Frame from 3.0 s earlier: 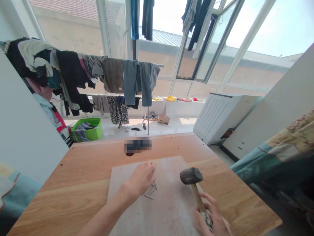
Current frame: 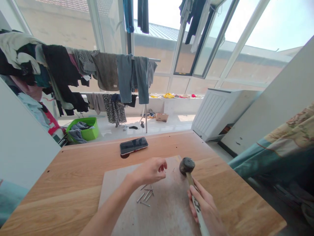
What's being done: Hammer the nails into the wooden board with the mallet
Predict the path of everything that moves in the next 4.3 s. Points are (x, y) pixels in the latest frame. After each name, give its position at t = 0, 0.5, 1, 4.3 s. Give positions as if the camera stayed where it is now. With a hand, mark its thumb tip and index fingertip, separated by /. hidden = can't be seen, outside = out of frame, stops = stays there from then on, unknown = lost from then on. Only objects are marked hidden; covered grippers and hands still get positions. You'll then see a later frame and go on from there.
black rubber mallet: (191, 184) (193, 184) (199, 170) (195, 186)
silver nail: (165, 170) (174, 169) (173, 169) hidden
left hand: (162, 174)/(166, 173) (174, 171)/(177, 165) (173, 172)/(176, 165) (167, 169)/(170, 170)
right hand: (187, 183)/(184, 181) (188, 183)/(185, 182) (192, 169)/(189, 169) (195, 189)/(192, 185)

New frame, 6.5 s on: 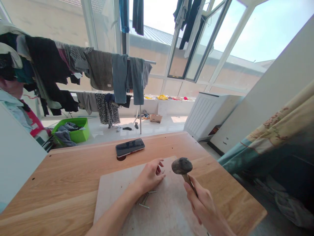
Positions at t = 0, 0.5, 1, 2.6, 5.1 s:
black rubber mallet: (188, 180) (193, 192) hidden (172, 183) (183, 193)
left hand: (163, 175)/(165, 164) (151, 194)/(152, 194) (153, 172)/(158, 172) (155, 177)/(161, 166) (151, 177)/(153, 173)
right hand: (185, 182)/(181, 176) (193, 195)/(187, 189) unknown

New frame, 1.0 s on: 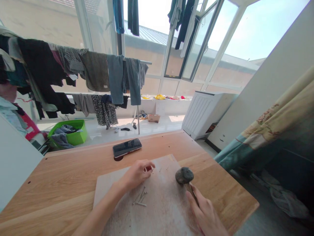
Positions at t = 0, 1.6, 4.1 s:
black rubber mallet: hidden (168, 180) (179, 190)

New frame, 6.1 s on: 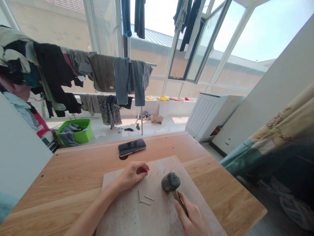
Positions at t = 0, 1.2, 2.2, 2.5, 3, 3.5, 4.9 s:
black rubber mallet: (176, 195) (155, 183) (171, 194) (171, 195) (156, 186) (151, 187) (164, 198)
silver nail: (150, 198) (150, 198) (142, 179) (137, 178) stops
silver nail: (139, 195) (139, 195) (139, 195) (139, 195) (139, 195) (139, 195) (128, 181)
left hand: (146, 173)/(148, 172) (143, 178)/(146, 172) (139, 183)/(145, 183) (134, 179)/(136, 179) (134, 180)/(139, 174) (134, 181)/(138, 171) (122, 185)/(126, 188)
right hand: (177, 201)/(173, 194) (154, 188)/(151, 186) (172, 201)/(167, 192) (171, 200)/(167, 193) (155, 192)/(152, 187) (150, 194)/(146, 190) (165, 203)/(159, 197)

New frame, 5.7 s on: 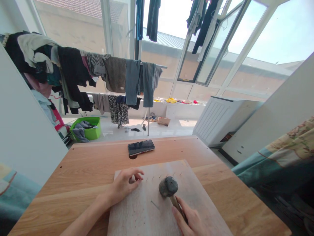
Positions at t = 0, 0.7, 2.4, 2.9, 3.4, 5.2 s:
black rubber mallet: (174, 200) (153, 183) hidden hidden (166, 197) (224, 199)
pale wooden board: (158, 203) (158, 203) (158, 203) (158, 203) (158, 203) (206, 197)
silver nail: (155, 205) (155, 205) hidden (137, 177) (135, 181) hidden
right hand: (174, 206)/(170, 199) (152, 188)/(148, 186) unknown

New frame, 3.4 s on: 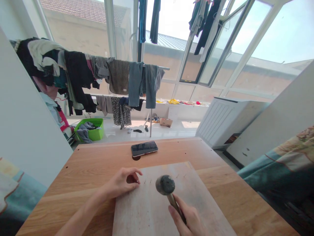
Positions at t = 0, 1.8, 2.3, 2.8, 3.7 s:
black rubber mallet: (172, 199) (186, 204) stops
pale wooden board: (161, 205) (209, 200) (203, 197) (162, 200) (162, 200)
silver nail: (139, 183) hidden hidden (140, 172) hidden
left hand: (138, 187)/(142, 178) outside/(183, 202) outside/(187, 209) (135, 185)/(135, 176) (151, 168)/(153, 166)

